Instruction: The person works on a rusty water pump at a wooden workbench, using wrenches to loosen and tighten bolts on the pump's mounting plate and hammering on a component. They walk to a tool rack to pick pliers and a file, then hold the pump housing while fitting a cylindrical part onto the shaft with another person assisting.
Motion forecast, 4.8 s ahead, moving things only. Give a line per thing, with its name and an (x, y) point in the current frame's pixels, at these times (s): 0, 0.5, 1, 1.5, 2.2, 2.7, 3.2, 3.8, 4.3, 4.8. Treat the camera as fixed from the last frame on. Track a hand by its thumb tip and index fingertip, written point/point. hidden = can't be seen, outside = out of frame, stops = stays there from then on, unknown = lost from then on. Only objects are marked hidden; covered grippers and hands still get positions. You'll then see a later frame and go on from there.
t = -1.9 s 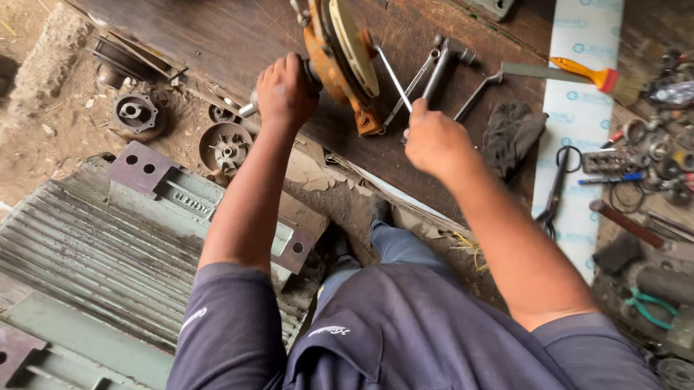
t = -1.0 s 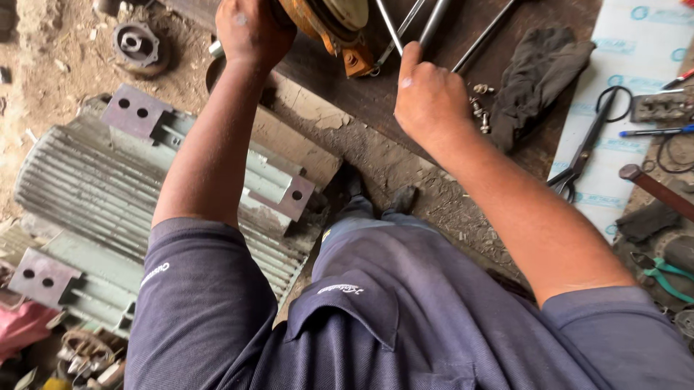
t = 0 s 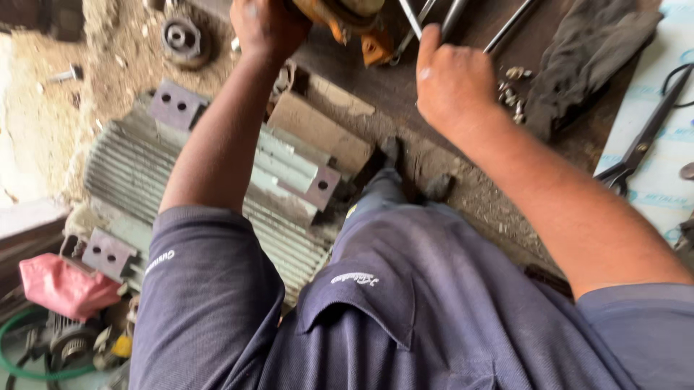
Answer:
long silver offset ring wrench: (413, 22) (412, 0) (423, 14) (418, 11) outside outside outside stops
steel-handled ball-peen hammer: (454, 15) (454, 15) (454, 15) (454, 15) (454, 15) (454, 15) (454, 15) (454, 15) outside outside
right hand: (438, 73)/(438, 37) (422, 52)/(438, 27) (479, 92)/(485, 71) (489, 135)/(505, 117) (501, 153)/(512, 137) (499, 158)/(510, 142) (582, 95)/(609, 66) outside outside outside

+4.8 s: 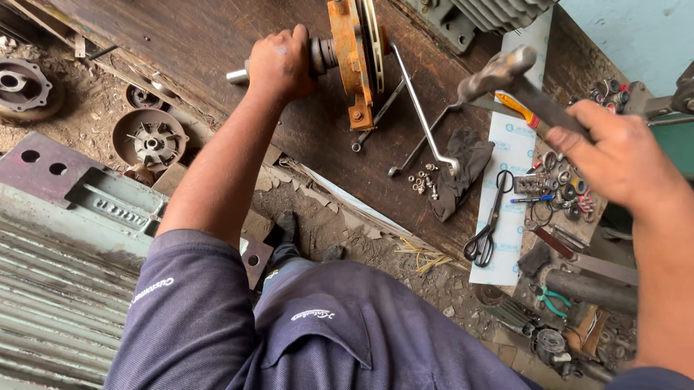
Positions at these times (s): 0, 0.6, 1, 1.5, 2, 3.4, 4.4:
long silver offset ring wrench: (418, 108) (418, 108) (418, 108) (418, 108) (418, 108) (418, 108) (449, 124)
steel-handled ball-peen hammer: (537, 103) (489, 148) (490, 135) (507, 131) (498, 124) (500, 135) (482, 144)
right hand: (547, 135)/(561, 129) (505, 169)/(527, 158) (504, 163)/(525, 153) (499, 160)/(519, 152) (501, 155)/(513, 143) (496, 157)/(493, 166) (431, 141)/(442, 136)

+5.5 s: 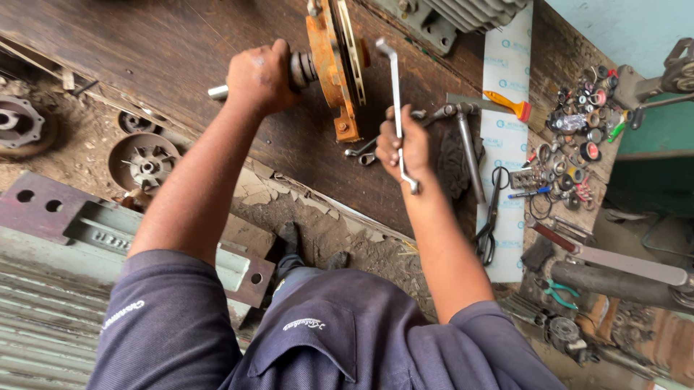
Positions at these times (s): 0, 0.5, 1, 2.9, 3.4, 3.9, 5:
rusty orange pump assembly with impeller and shaft: (331, 67) (325, 65) (329, 61) (328, 92) (327, 72) (331, 62) outside
long silver offset ring wrench: (397, 114) (382, 120) (378, 119) (377, 119) (366, 116) (372, 116) (369, 141)
left hand: (295, 93)/(277, 61) (288, 93)/(269, 62) (275, 88)/(255, 64) (274, 109)/(264, 86) (278, 96)/(264, 58) (282, 90)/(268, 53) (521, 306)/(525, 287)
right hand: (410, 109)/(391, 120) (389, 111)/(377, 136) (368, 117)/(362, 143) (371, 162)/(383, 154) (361, 156)/(374, 148) (371, 166)/(387, 151) outside

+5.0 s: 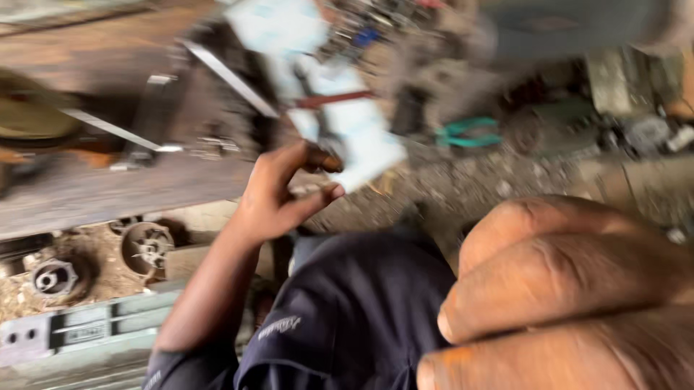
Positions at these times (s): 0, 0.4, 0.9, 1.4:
left hand: (331, 192)/(325, 168) (561, 218)/(563, 193) (628, 179)/(619, 169) outside/(686, 64)
right hand: outside/(448, 340) outside (691, 166)/outside outside

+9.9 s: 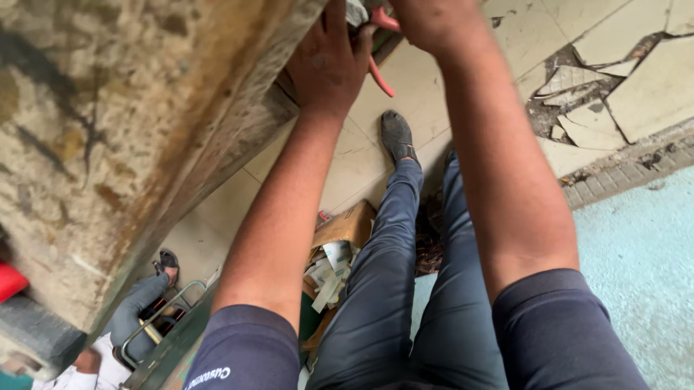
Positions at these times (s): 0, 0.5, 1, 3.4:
red-handled file: hidden (585, 46) (448, 176) hidden
red-handled pliers: (375, 43) (361, 23) (361, 23) outside
left hand: (375, 20)/outside outside (343, 38)/(323, 4) (334, 21)/outside

